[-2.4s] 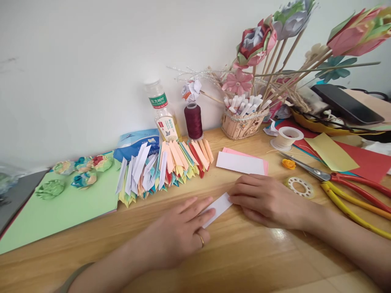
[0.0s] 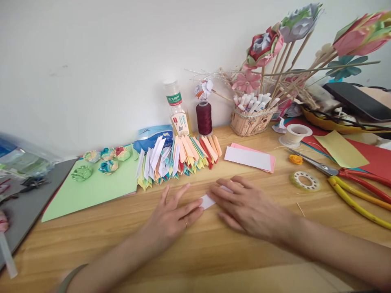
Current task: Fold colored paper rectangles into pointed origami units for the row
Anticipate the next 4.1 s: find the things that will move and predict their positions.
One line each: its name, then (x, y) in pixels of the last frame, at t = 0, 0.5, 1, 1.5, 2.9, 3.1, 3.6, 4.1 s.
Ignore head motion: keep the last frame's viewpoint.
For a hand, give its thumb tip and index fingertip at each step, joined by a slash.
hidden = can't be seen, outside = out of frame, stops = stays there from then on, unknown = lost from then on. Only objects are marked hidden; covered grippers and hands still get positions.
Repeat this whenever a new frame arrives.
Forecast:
white paper rectangle: (210, 199) (225, 194) (217, 197) (210, 194) (226, 180) (227, 185) (227, 187) (228, 189)
left hand: (184, 213)/(203, 209) (205, 201)/(221, 188) (181, 211)/(200, 200) (171, 197)/(191, 185) (229, 191)/(226, 180) (231, 194)/(226, 182) (214, 186)/(222, 181) (216, 204)/(213, 212)
right hand: (218, 211)/(209, 194) (234, 206)/(223, 184) (239, 196)/(229, 183) (237, 203)/(222, 200) (234, 199)/(223, 200) (239, 191)/(221, 183) (240, 192)/(233, 196) (236, 190)/(234, 196)

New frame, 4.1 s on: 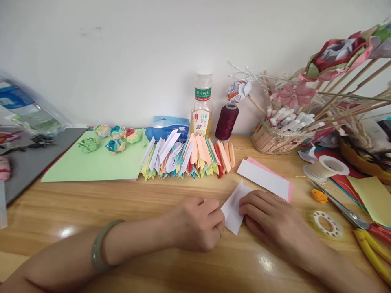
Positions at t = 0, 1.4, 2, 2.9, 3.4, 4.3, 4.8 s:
white paper rectangle: (236, 208) (240, 210) (242, 211) (246, 242) (250, 242) stops
left hand: (219, 220)/(214, 227) (224, 230)/(219, 229) (217, 236)/(227, 226) (224, 222)/(222, 221) (226, 218)/(228, 217) (228, 217)/(232, 213) (225, 218)/(230, 216)
right hand: (245, 212)/(240, 217) (241, 221)/(240, 230) (242, 227)/(235, 231) (243, 230)/(232, 229) (243, 209)/(238, 209) (252, 225)/(236, 220) (251, 221)/(240, 221)

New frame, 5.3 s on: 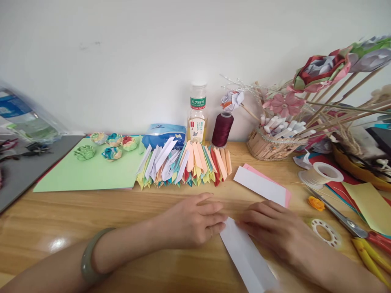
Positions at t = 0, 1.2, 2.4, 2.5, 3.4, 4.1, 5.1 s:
white paper rectangle: (247, 256) (238, 217) (235, 209) (235, 209) (237, 211) (245, 247) (243, 250)
left hand: (221, 227)/(225, 226) (228, 237)/(222, 241) (231, 235)/(228, 234) (231, 235)/(228, 235) (224, 222)/(221, 218) (222, 226)/(229, 223) (223, 225)/(233, 221)
right hand: (253, 227)/(240, 234) (245, 234)/(242, 237) (240, 218)/(245, 229) (240, 218)/(245, 228) (247, 235)/(233, 232) (244, 216)/(246, 227) (254, 236)/(238, 226)

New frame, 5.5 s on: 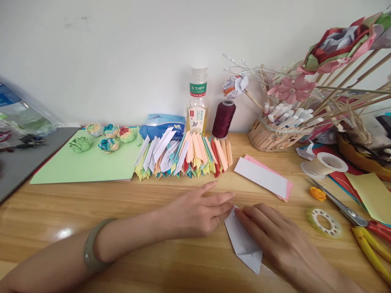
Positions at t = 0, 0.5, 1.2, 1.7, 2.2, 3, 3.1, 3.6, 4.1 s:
white paper rectangle: (243, 238) (243, 239) (241, 232) (226, 196) (229, 204) stops
left hand: (223, 216)/(232, 213) (224, 216)/(234, 212) (222, 213)/(226, 210) (222, 214)/(217, 209) (215, 207)/(213, 210) (218, 212)/(215, 212) (218, 209)/(216, 212) (216, 204)/(216, 211) (212, 205)/(213, 209)
right hand: (255, 227)/(239, 218) (254, 227)/(238, 218) (274, 211)/(268, 224) (253, 210)/(242, 195) (253, 212)/(244, 202) (250, 210)/(245, 216) (249, 209)/(245, 215) (245, 206)/(247, 217) (243, 205)/(248, 215)

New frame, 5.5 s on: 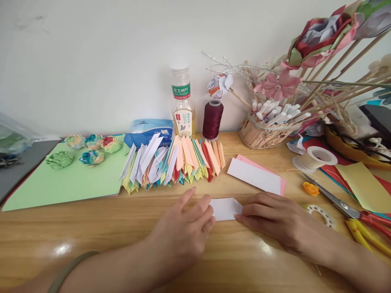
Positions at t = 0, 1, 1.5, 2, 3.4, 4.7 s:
white paper rectangle: (222, 209) (228, 233) (224, 219) (223, 209) (220, 208) (219, 207)
left hand: (211, 224)/(214, 219) (220, 232)/(220, 209) (222, 231)/(218, 223) (210, 211)/(209, 217) (207, 207)/(210, 204) (206, 238)/(213, 217)
right hand: (254, 223)/(235, 221) (253, 287)/outside (246, 222)/(231, 211) (243, 214)/(237, 213) (236, 203)/(236, 208) (244, 227)/(223, 208)

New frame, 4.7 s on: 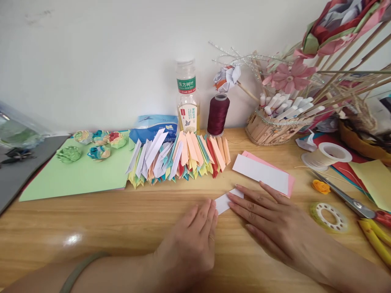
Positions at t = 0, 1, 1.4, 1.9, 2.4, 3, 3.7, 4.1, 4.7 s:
white paper rectangle: (224, 203) (228, 209) (228, 209) (231, 208) (228, 212) (230, 211) (226, 211) (222, 213) (224, 227)
left hand: (211, 232)/(219, 213) (218, 247)/(225, 225) (218, 248)/(226, 225) (220, 247)/(225, 224) (217, 245)/(223, 224) (226, 221)/(220, 222) (218, 214)/(214, 213) (221, 213)/(222, 211) (236, 236)/(225, 232)
right hand: (250, 223)/(229, 204) (240, 197)/(243, 205) (238, 199)/(245, 204) (252, 197)/(238, 195) (250, 250)/(233, 201) (250, 218)/(236, 213) (239, 197)/(236, 202) (245, 207)/(246, 215) (238, 229)/(236, 236)

